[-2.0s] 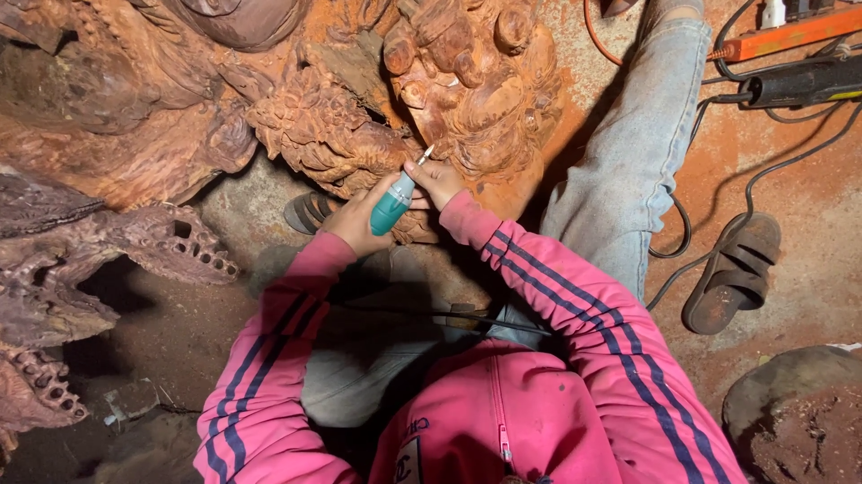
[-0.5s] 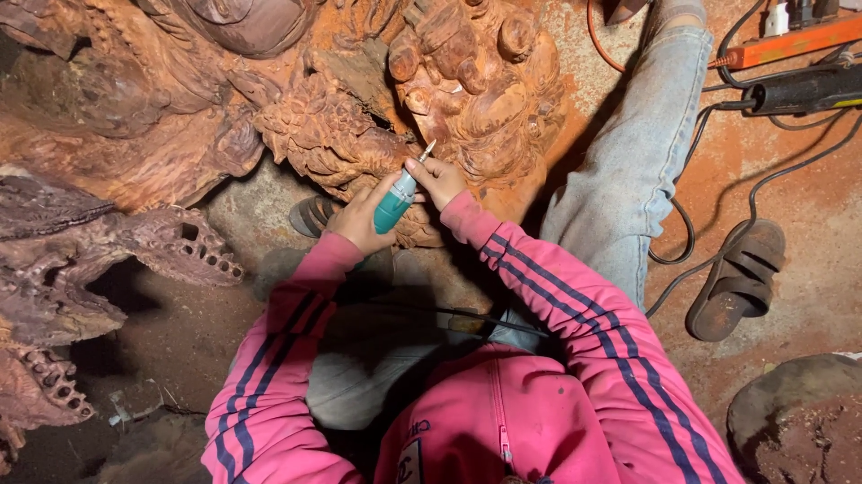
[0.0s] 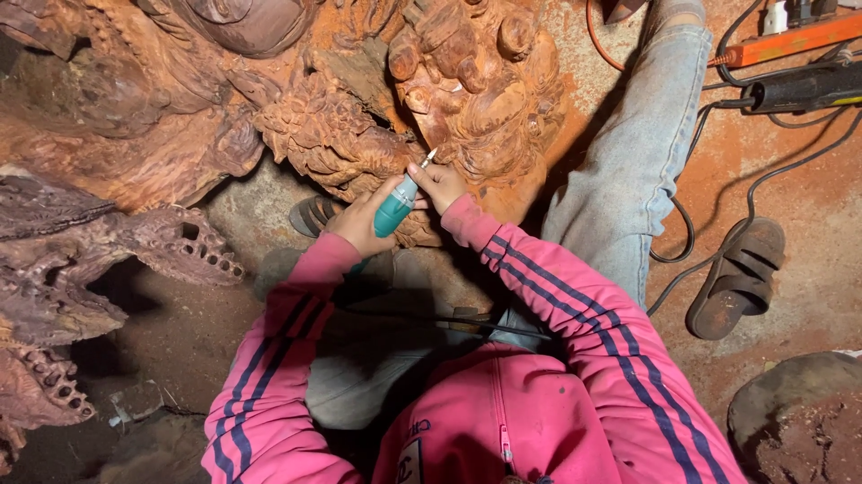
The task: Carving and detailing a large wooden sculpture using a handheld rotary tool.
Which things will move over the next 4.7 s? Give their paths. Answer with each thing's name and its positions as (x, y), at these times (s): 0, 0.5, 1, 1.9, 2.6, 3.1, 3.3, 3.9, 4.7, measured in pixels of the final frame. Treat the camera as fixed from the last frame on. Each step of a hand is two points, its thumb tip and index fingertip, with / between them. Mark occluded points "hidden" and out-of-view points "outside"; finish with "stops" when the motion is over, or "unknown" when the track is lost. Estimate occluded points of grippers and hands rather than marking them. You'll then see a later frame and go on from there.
teal rotary tool: (387, 221) (387, 218) (390, 213) (440, 234) (477, 243) (471, 247) (471, 248) (479, 191) (498, 218)
left hand: (390, 239)/(397, 176) (394, 237)/(399, 174) (398, 234)/(399, 168) (460, 240)/(431, 180) (500, 248)/(455, 201) (493, 248)/(449, 203) (491, 247)/(446, 204) (500, 191)/(447, 164) (505, 209)/(458, 183)
right hand: (412, 165)/(410, 181) (411, 161)/(410, 179) (410, 154)/(409, 173) (437, 163)/(438, 186) (461, 177)/(471, 198) (455, 180)/(464, 203) (453, 181)/(462, 205) (445, 128)/(462, 144) (459, 151)/(484, 161)

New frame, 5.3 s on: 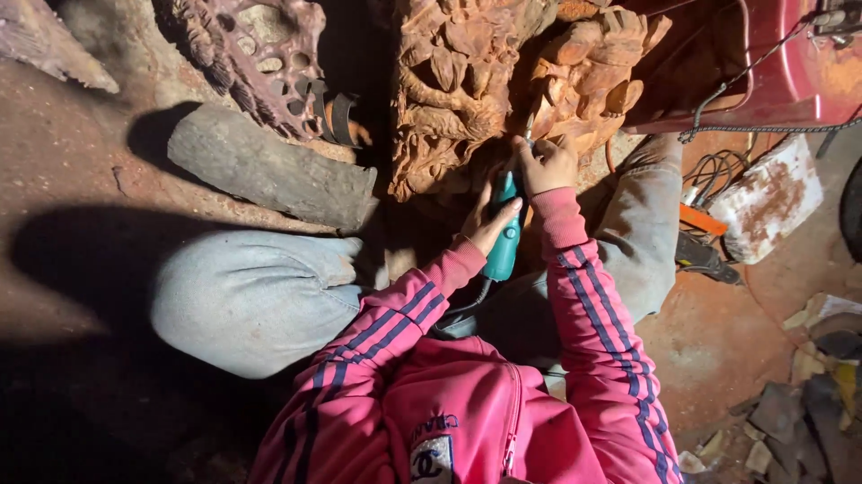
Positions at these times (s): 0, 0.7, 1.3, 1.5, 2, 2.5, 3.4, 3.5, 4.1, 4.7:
teal rotary tool: (506, 219) (517, 227) (515, 228) (516, 226) (513, 226) (513, 219) (520, 215) stops
left hand: (531, 193)/(499, 164) (537, 203)/(507, 176) (536, 202)/(504, 175) (536, 200)/(506, 172) (533, 200)/(503, 171) (533, 197)/(504, 164) (538, 187)/(506, 153) (540, 186)/(508, 153) (542, 179)/(510, 146) (545, 178)/(511, 152)
right hand: (516, 141)/(532, 160) (519, 153)/(534, 167) (519, 156)/(534, 170) (524, 156)/(537, 174) (519, 154)/(533, 169) (523, 143)/(537, 165) (528, 137)/(542, 156) (527, 134)/(541, 155) (533, 131)/(547, 151) (526, 135)/(543, 152)

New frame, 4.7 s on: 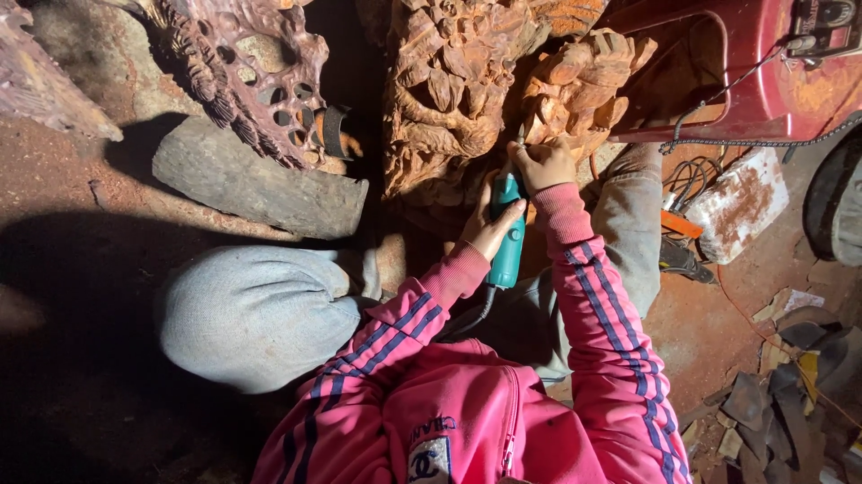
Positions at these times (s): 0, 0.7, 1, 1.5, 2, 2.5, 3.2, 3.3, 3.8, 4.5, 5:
left hand: (539, 193)/(501, 165) (538, 193)/(502, 160) (536, 196)/(502, 168) (538, 193)/(510, 156) (533, 196)/(499, 168) (548, 195)/(507, 170) (542, 194)/(506, 165) (538, 196)/(501, 168) (530, 192)/(503, 162) (534, 194)/(499, 169) (537, 209)/(497, 185)
right hand: (510, 147)/(525, 164) (518, 141)/(534, 165) (516, 152)/(531, 172) (520, 138)/(535, 162) (513, 146)/(526, 168) (524, 153)/(535, 167) (520, 151)/(529, 169) (518, 152)/(526, 172) (516, 152)/(530, 171) (508, 149)/(519, 171) (511, 165)/(520, 184)

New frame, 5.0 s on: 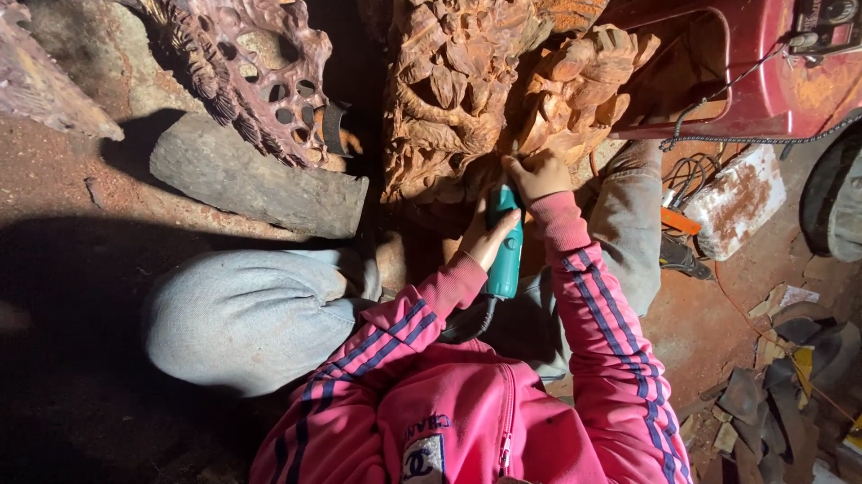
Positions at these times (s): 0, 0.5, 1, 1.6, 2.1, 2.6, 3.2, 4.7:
teal rotary tool: (505, 234) (498, 229) (496, 229) (497, 234) (485, 237) (481, 227) (472, 227) (460, 197)
left hand: (532, 205)/(492, 181) (527, 203)/(495, 174) (519, 208)/(487, 177) (521, 212)/(489, 179) (511, 217)/(484, 182) (508, 212)/(482, 172) (501, 211)/(475, 176) (541, 234)/(547, 209)
right hand: (506, 160)/(516, 178) (506, 158)/(515, 173) (506, 155)/(515, 169) (506, 160)/(515, 172) (497, 165)/(509, 181) (498, 154)/(503, 172) (492, 158)/(492, 177) (414, 111)/(401, 107)

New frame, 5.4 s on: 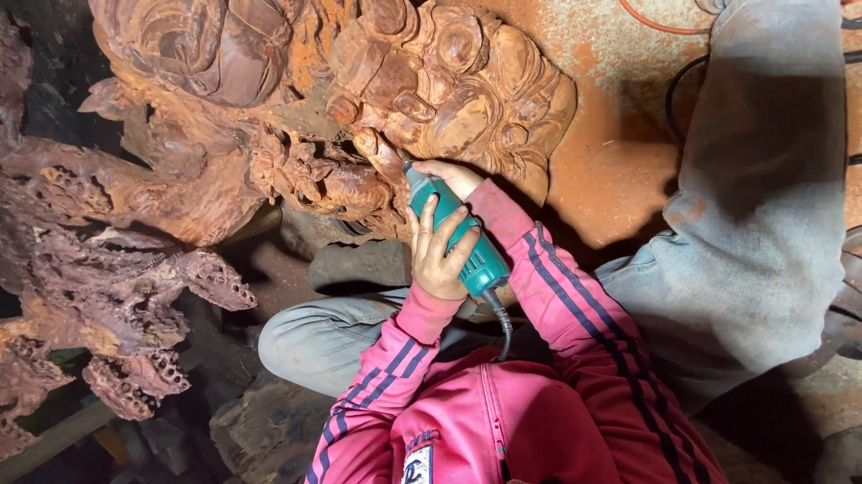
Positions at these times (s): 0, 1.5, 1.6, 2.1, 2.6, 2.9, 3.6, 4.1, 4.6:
teal rotary tool: (451, 230) (455, 232) (454, 225) (437, 214) (432, 219) (428, 223) (427, 229) (428, 239) (455, 234)
left hand: (487, 241)/(482, 226) (480, 257)/(429, 217) (481, 248)/(425, 211) (455, 234)/(400, 211) (457, 241)/(397, 212) (453, 247)/(395, 217) (447, 254)/(396, 219) (449, 265)/(405, 230) (476, 266)/(427, 223)
right hand: (420, 165)/(408, 169) (397, 171)/(410, 171) (391, 173)/(406, 170) (395, 143)/(400, 148) (397, 151)/(402, 166) (392, 157)/(397, 172) (395, 161)/(402, 182) (390, 181)/(399, 200) (428, 168)/(441, 184)

